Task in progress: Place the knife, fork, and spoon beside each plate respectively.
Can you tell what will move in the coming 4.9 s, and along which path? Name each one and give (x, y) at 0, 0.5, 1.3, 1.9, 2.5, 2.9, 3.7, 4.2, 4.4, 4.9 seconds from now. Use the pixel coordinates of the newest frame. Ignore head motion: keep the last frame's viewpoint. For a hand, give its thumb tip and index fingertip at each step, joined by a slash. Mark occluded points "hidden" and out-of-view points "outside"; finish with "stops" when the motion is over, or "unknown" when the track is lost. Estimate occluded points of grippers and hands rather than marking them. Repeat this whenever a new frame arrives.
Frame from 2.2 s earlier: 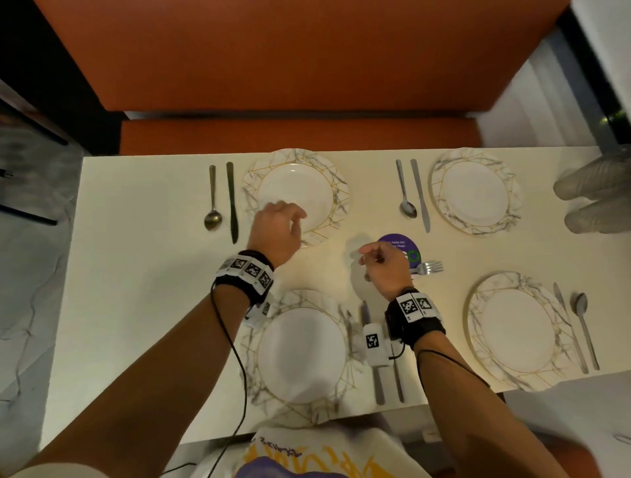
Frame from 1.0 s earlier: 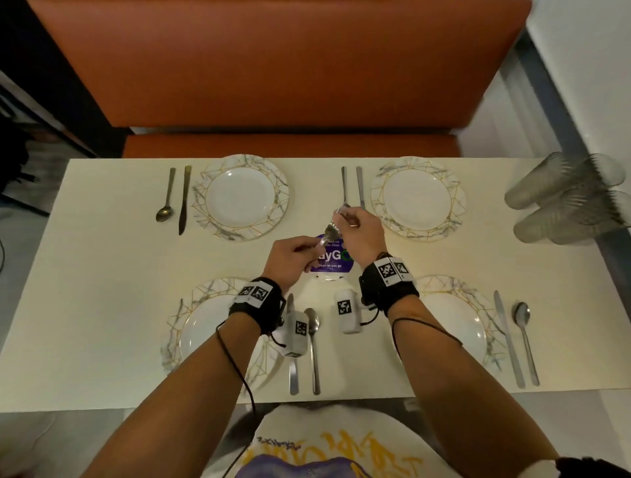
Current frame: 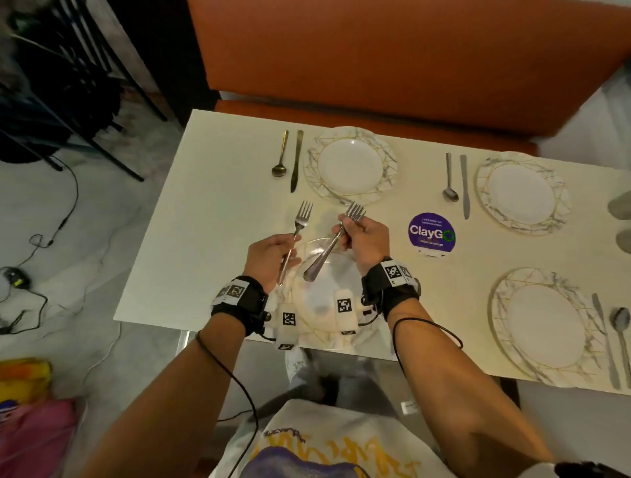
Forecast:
bunch of silver forks: (333, 242) (314, 262) (323, 268) (342, 266) (488, 258) (544, 267) (556, 287) (556, 296) stops
silver fork: (293, 241) (263, 278) (265, 286) (257, 286) (250, 285) stops
silver fork: hidden hidden hidden hidden hidden (511, 263) (486, 299) (490, 313) (490, 315) (495, 324)
left hand: (293, 247)/(299, 243) (262, 279)/(264, 280) (265, 274)/(261, 277) (302, 246)/(300, 249) (470, 262)/(469, 251) (498, 268)/(500, 261) (481, 286)/(475, 294) (481, 300)/(481, 308) (482, 301)/(479, 308) (502, 287)/(496, 295)
right hand: (345, 221)/(339, 222) (326, 239)/(320, 240) (333, 244)/(327, 245) (349, 242)/(345, 244) (483, 237)/(477, 239) (535, 247)/(530, 247) (543, 267)/(541, 264) (544, 277)/(541, 273) stops

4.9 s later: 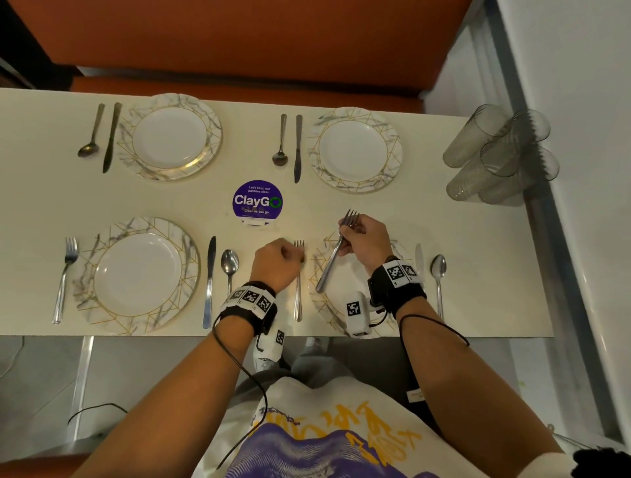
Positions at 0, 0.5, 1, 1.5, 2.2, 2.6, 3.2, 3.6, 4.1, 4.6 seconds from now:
bunch of silver forks: (336, 250) (317, 228) (273, 193) hidden hidden hidden hidden hidden hidden hidden
silver fork: hidden hidden hidden (336, 189) (414, 165) (415, 161) (411, 149) stops
silver fork: hidden hidden hidden (327, 190) (335, 188) (336, 185) (325, 187) (321, 186) (321, 186) (331, 175)
left hand: (302, 249)/(299, 257) (293, 248)/(300, 238) (256, 173)/(259, 170) (328, 155)/(325, 155) (341, 160)/(338, 161) (342, 160)/(340, 161) (329, 161)/(327, 163) (323, 160)/(321, 162) (324, 160)/(321, 163) (331, 160)/(332, 153)
right hand: (343, 230)/(339, 228) (338, 209)/(336, 205) (293, 227)/(297, 220) (334, 195)/(338, 193) (417, 176)/(414, 176) (424, 175)/(422, 173) (419, 168)/(411, 152) (419, 160)/(409, 146) (417, 162)/(413, 149) (386, 143)/(381, 138)

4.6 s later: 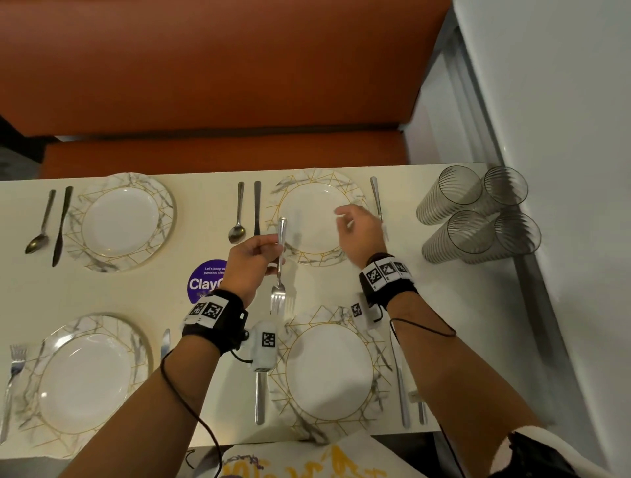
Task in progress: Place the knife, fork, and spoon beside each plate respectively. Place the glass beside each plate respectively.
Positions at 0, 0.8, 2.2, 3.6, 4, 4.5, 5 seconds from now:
silver fork: (280, 264) (177, 240) (192, 226) (181, 218) stops
ribbed drinking glass: (504, 237) (504, 237) (504, 237) (504, 237) (504, 237) (504, 237) (492, 241)
left hand: (279, 249)/(280, 241) (167, 266)/(173, 262) (120, 274)/(126, 272) (127, 294)/(134, 295) (204, 266)/(212, 267) (448, 266)/(452, 230) (459, 261)/(488, 225)
right hand: (343, 218)/(338, 211) (177, 239)/(184, 234) (195, 233)/(195, 215) (182, 235)/(183, 217) (250, 251)/(242, 246) (485, 252)/(486, 232) (501, 258)/(518, 220)

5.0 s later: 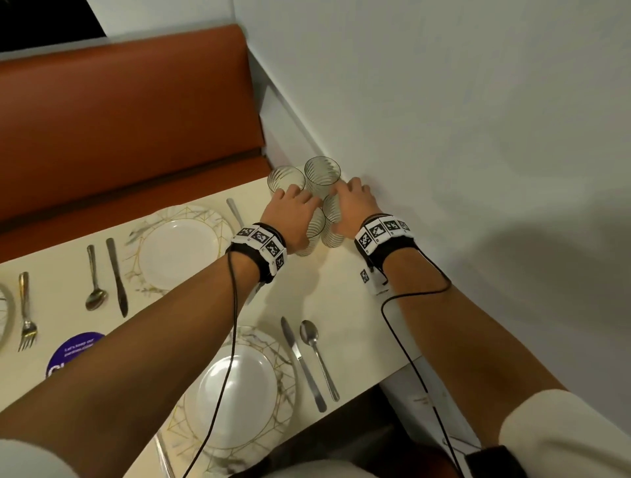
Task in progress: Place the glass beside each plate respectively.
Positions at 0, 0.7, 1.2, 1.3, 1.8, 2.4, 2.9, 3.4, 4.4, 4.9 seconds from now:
ribbed drinking glass: (309, 229) (80, 327) outside outside outside outside stops
ribbed drinking glass: (335, 219) (132, 300) outside outside outside outside stops
ribbed drinking glass: (286, 184) (286, 184) (286, 184) (286, 184) (286, 184) (286, 184) (286, 184) (287, 193) (216, 232) (145, 303)
ribbed drinking glass: (321, 176) (321, 176) (321, 176) (321, 176) (321, 176) (321, 176) (321, 176) (317, 186) (268, 212) (229, 289)
left hand: (305, 244)/(316, 206) (82, 332)/(43, 298) outside outside outside outside (2, 336)/(6, 317) (284, 189)/(272, 163) (225, 227)/(195, 199) (149, 313)/(106, 280)
right hand: (335, 229)/(337, 195) (109, 329)/(120, 266) outside outside outside outside (66, 327)/(85, 306) (309, 188)/(311, 159) (262, 221)/(267, 178) (208, 311)/(222, 258)

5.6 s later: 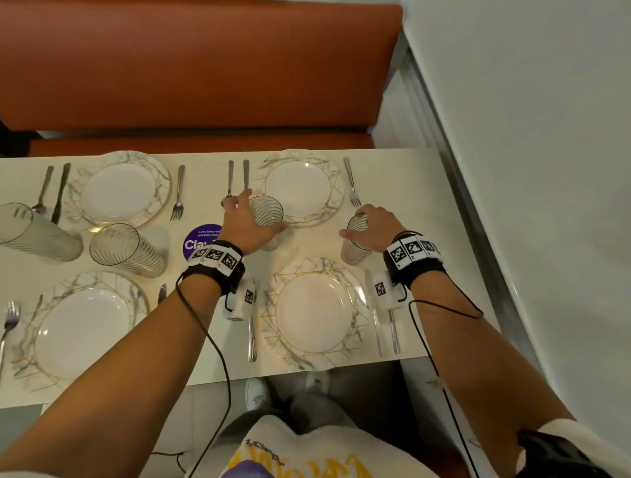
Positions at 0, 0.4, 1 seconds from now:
ribbed drinking glass: (357, 239) (365, 242) (365, 250)
left hand: (286, 225)/(249, 193) (277, 220)/(240, 196) (269, 222)/(219, 195)
right hand: (340, 232)/(359, 213) (349, 236)/(366, 219) (340, 214)/(348, 199)

